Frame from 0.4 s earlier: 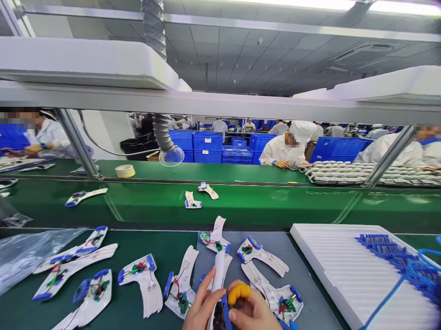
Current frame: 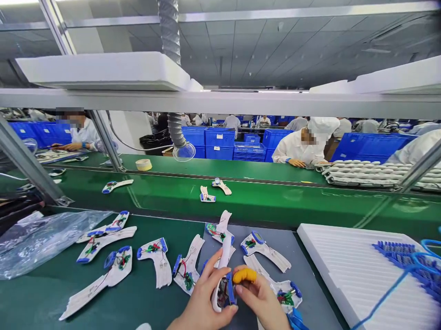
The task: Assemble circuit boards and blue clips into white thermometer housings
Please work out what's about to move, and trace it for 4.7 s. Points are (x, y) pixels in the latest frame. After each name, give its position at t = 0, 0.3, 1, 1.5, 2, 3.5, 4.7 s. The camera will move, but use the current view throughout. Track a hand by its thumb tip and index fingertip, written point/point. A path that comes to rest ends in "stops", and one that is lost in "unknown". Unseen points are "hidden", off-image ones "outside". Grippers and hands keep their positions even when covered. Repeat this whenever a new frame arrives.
white thermometer housing with blue display: (224, 278) (237, 271) (222, 265) (230, 273) (244, 269) (200, 235) (196, 288)
white thermometer housing with circuit board: (207, 195) (207, 195) (207, 195) (207, 195) (207, 195) (252, 204) (286, 247)
white thermometer housing with blue display: (221, 185) (221, 185) (221, 185) (221, 185) (221, 185) (247, 190) (226, 244)
left hand: (229, 307)/(232, 272) (238, 299)/(243, 267) (230, 297)/(229, 258) (240, 306)/(236, 270) (253, 299)/(251, 266) (207, 245)/(207, 245) (181, 265)/(211, 276)
right hand: (238, 287)/(234, 285) (250, 280)/(245, 283) (232, 262)/(228, 267) (232, 271)/(234, 279) (250, 269)/(251, 279) (248, 198)/(251, 197) (247, 294)/(235, 265)

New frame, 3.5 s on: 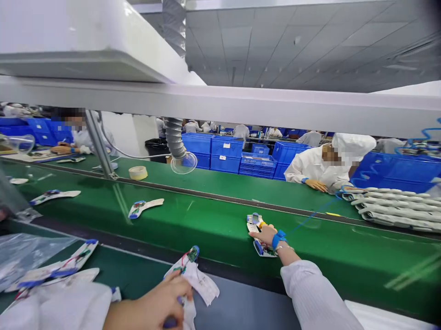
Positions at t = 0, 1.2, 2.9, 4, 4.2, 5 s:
white thermometer housing with circuit board: (262, 244) outside stops
white thermometer housing with blue display: (256, 222) outside stops

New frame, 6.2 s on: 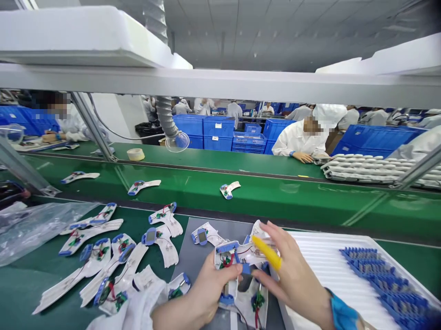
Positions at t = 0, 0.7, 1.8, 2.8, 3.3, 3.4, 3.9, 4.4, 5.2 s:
white thermometer housing with blue display: (234, 259) (237, 183) (205, 195) stops
white thermometer housing with circuit board: (255, 303) (255, 303) (271, 287) (267, 266) (253, 194) (258, 193) (277, 203) stops
white thermometer housing with circuit board: (258, 233) (258, 233) (258, 233) (258, 233) (258, 233) (258, 233) (261, 248) (317, 298) (326, 312)
small blue plastic clip: hidden hidden (295, 308) (272, 274) hidden hidden hidden hidden hidden
small blue plastic clip: hidden hidden hidden hidden hidden hidden hidden outside (309, 309)
left hand: (244, 263)/(237, 255) (237, 183)/(229, 177) (301, 305)/(259, 241) (277, 278)/(248, 236) (254, 192)/(248, 187) (255, 198)/(250, 191) (253, 247)/(247, 223) (290, 292)/(282, 265) (315, 315)/(282, 263)
right hand: (256, 264)/(250, 242) (333, 233)/(335, 235) (296, 287)/(298, 301) (278, 282)/(274, 273) outside/(420, 323) outside outside outside/(336, 319) (314, 315)/(306, 294)

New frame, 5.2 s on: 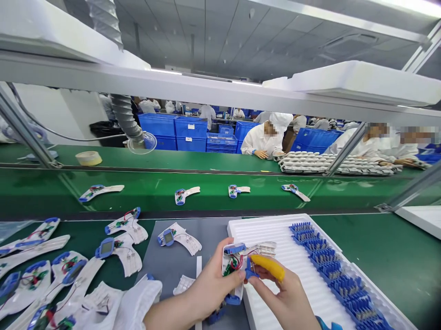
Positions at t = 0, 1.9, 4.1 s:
white thermometer housing with circuit board: (241, 261) (192, 172) (175, 194)
left hand: (248, 272)/(234, 241) (199, 176)/(183, 166) (221, 270)/(205, 239)
right hand: (252, 274)/(249, 260) (256, 193)/(255, 188) (234, 298)/(235, 280)

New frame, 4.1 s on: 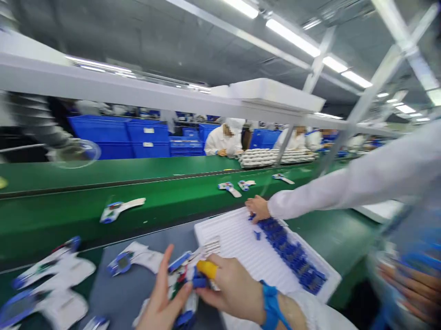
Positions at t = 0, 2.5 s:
small blue plastic clip: (200, 280) (192, 285)
left hand: (181, 275)/(165, 249) (189, 278)/(177, 256)
right hand: (196, 297)/(197, 280) (197, 301)/(198, 298)

